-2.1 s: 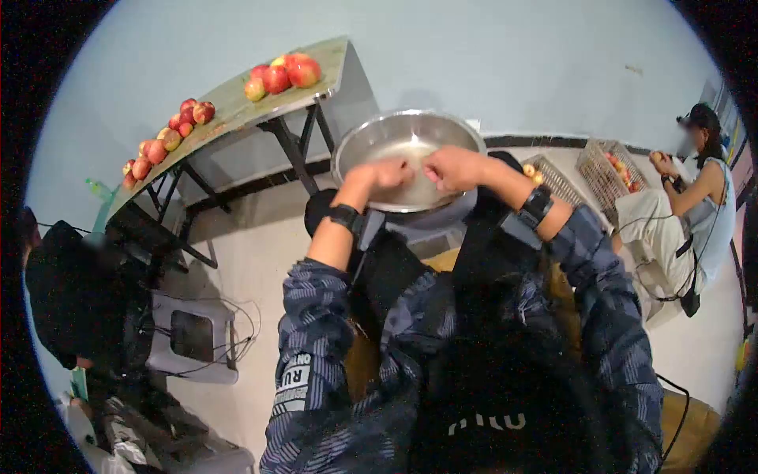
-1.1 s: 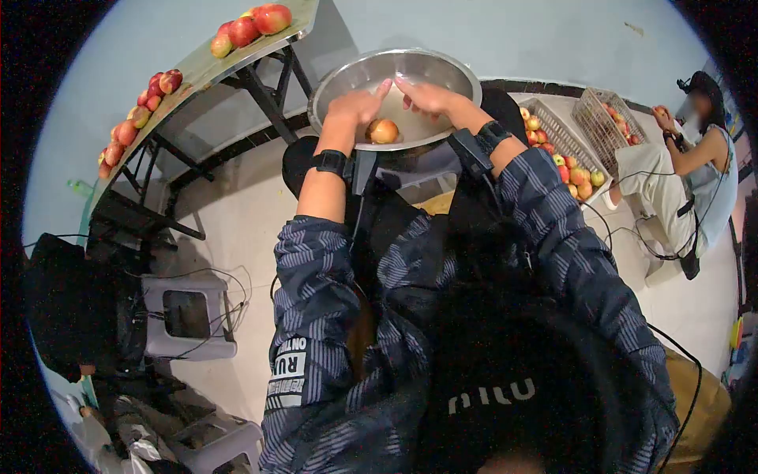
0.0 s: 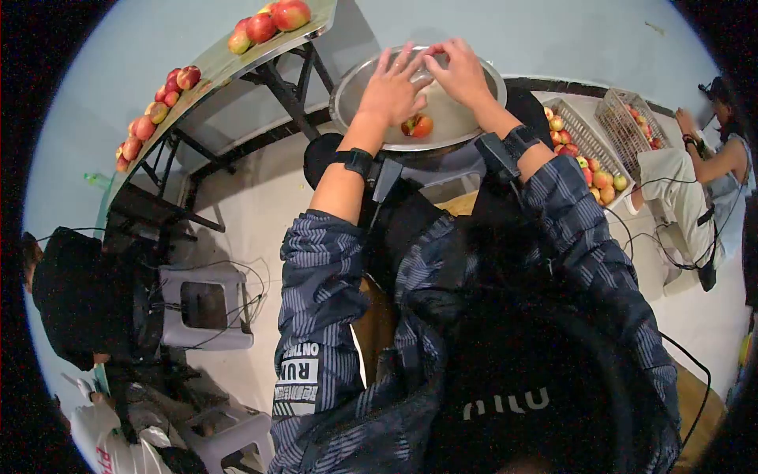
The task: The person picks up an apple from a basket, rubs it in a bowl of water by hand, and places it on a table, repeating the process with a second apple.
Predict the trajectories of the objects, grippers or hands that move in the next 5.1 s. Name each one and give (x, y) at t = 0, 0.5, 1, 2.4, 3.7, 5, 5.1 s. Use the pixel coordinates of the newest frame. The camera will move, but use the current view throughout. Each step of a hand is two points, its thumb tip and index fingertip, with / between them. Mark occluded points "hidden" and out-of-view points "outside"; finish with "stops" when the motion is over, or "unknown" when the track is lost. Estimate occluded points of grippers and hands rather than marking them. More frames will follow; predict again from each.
red and yellow apple: (417, 124) (417, 124) (417, 124) (416, 131) hidden (381, 123) (363, 126)
left hand: (425, 97)/(428, 78) (432, 105)/(435, 89) (432, 105)/(430, 90) (429, 119)/(423, 130) (410, 119)/(416, 124) (431, 117)/(416, 127) (430, 116)/(414, 127)
right hand: (425, 61)/(431, 50) (429, 65)/(434, 60) (442, 53)/(446, 52) (446, 89)/(450, 87) (227, 140)/(245, 155) (340, 59)/(332, 83) (413, 49)/(406, 62)

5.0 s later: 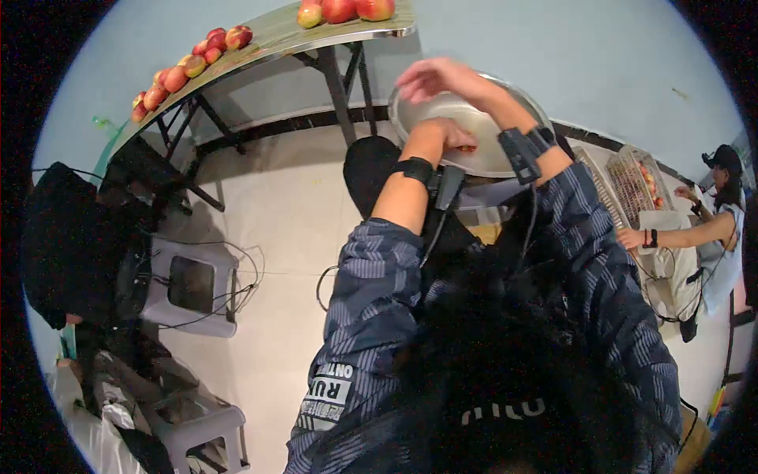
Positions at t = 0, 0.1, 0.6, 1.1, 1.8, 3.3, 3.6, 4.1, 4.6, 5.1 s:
red and yellow apple: (464, 143) (464, 144) (462, 120) (459, 127) (472, 127) (462, 117) (458, 131) (455, 132) (451, 131) (460, 134)
left hand: (476, 144)/(457, 149) (481, 144)/(459, 150) (463, 127)/(459, 119) (465, 133)/(462, 101) (476, 145)/(470, 117) (460, 138)/(455, 106) (453, 152)/(448, 128) (457, 145)/(455, 129) (457, 142)/(442, 135) (462, 117)/(434, 130)
right hand: (419, 64)/(400, 86) (479, 75)/(468, 85) (491, 127)/(490, 129) (492, 141)/(494, 143) (491, 138)/(489, 140) (473, 135)/(476, 119) (473, 131)/(471, 122) (476, 124)/(478, 126) (476, 125)/(483, 131) (475, 125)/(481, 132)

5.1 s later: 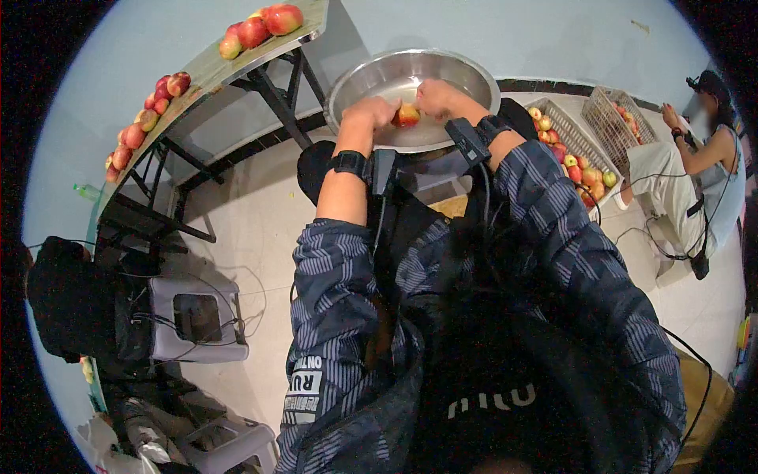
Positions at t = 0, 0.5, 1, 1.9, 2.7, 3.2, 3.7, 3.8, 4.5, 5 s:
red and yellow apple: (406, 115) (408, 115) (395, 117) (388, 105) (407, 108) (411, 108) (391, 134) (391, 134) (392, 98) (399, 77)
left hand: (401, 98)/(380, 118) (403, 102)/(384, 123) (394, 93)/(392, 86) (393, 105)/(391, 99) (395, 99)/(391, 101) (402, 99)/(388, 112) (393, 106)/(380, 107) (394, 108)/(381, 109) (401, 100)/(381, 90) (410, 89)/(401, 61)
right hand: (416, 102)/(426, 107) (415, 83)/(432, 101) (415, 78)/(429, 103) (414, 83)/(427, 99) (410, 83)/(425, 103) (404, 82)/(418, 111) (413, 76)/(426, 103) (413, 79)/(426, 104) (412, 77)/(428, 101) (393, 71)/(404, 91)

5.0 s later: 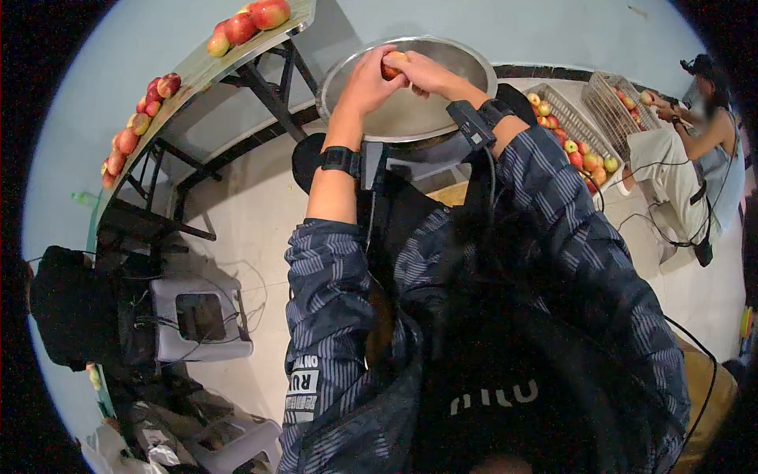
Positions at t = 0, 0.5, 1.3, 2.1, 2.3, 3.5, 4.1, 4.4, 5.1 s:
red and yellow apple: (392, 65) (390, 72) (399, 88) (398, 78) (397, 82) (394, 78) (396, 70) (396, 73) (398, 77)
left hand: (403, 77)/(393, 49) (392, 91)/(372, 67) (396, 110)/(385, 80) (400, 93)/(390, 63) (398, 100)/(388, 70) (399, 90)/(380, 63) (398, 87)/(385, 56) (397, 88)/(383, 58) (398, 93)/(382, 68)
right hand: (385, 59)/(397, 79) (383, 92)/(380, 57) (403, 113)/(414, 95) (397, 100)/(402, 74) (402, 104)/(404, 74) (400, 76)/(403, 59) (399, 85)/(406, 58) (398, 87)/(404, 62) (403, 94)/(409, 66)

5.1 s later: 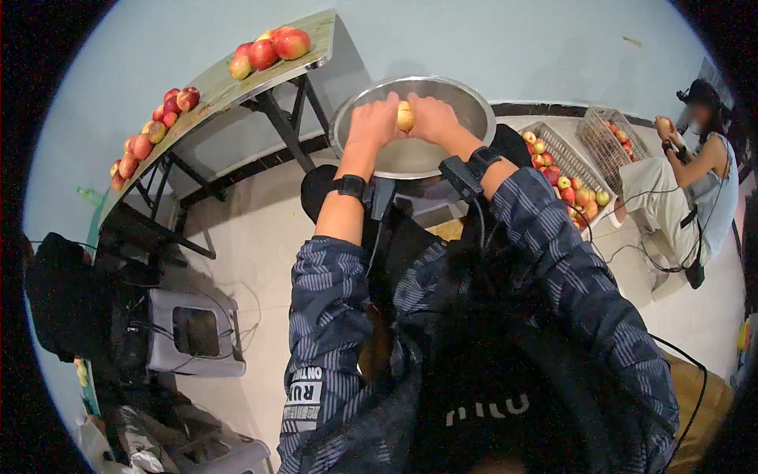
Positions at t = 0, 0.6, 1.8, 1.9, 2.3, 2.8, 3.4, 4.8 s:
left hand: (403, 131)/(391, 108) (402, 138)/(394, 114) (408, 139)/(393, 111) (407, 136)/(395, 108) (407, 132)/(396, 105) (400, 119)/(397, 100) stops
right hand: (408, 133)/(415, 106) (413, 141)/(422, 123) (409, 136)/(416, 112) (407, 135)/(415, 112) (408, 130)/(415, 107) (407, 131)/(414, 104) (401, 130)/(412, 108) (405, 136)/(415, 111)

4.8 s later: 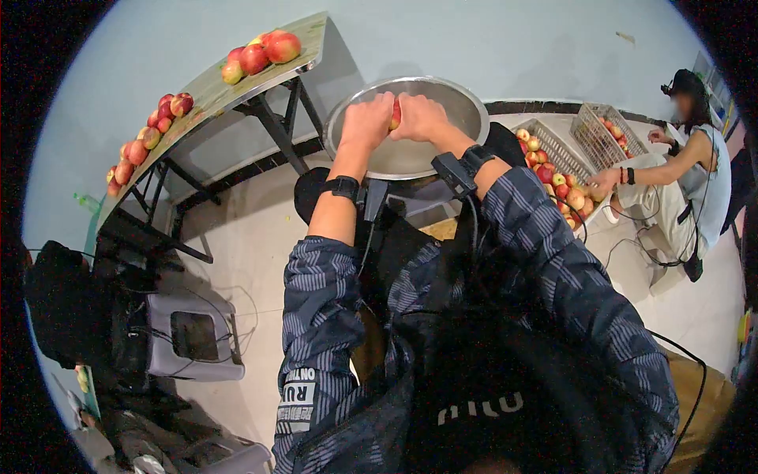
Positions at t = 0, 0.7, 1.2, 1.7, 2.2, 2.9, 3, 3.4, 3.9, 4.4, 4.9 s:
red and yellow apple: (394, 114) (392, 111) (393, 109) (390, 110) (390, 114) (392, 107) (391, 105) (394, 101) (370, 92) (216, 88) (227, 83)
left hand: (388, 116)/(386, 104) (389, 120)/(380, 104) (384, 110)/(381, 100) (385, 119)/(382, 102) (389, 125)/(381, 104) (392, 124)/(381, 101) (391, 118)/(380, 97) (399, 120)/(388, 89) (378, 108)/(360, 78) (231, 83)/(204, 87) (235, 81)/(209, 96)
right hand: (397, 136)/(406, 111) (395, 124)/(398, 101) (389, 127)/(400, 104) (397, 126)/(405, 105) (397, 124)/(401, 104) (404, 113)/(403, 100) (402, 115)/(402, 96) (394, 120)/(399, 90) (422, 122)/(422, 107) (437, 119)/(444, 119) (440, 124)/(452, 122)

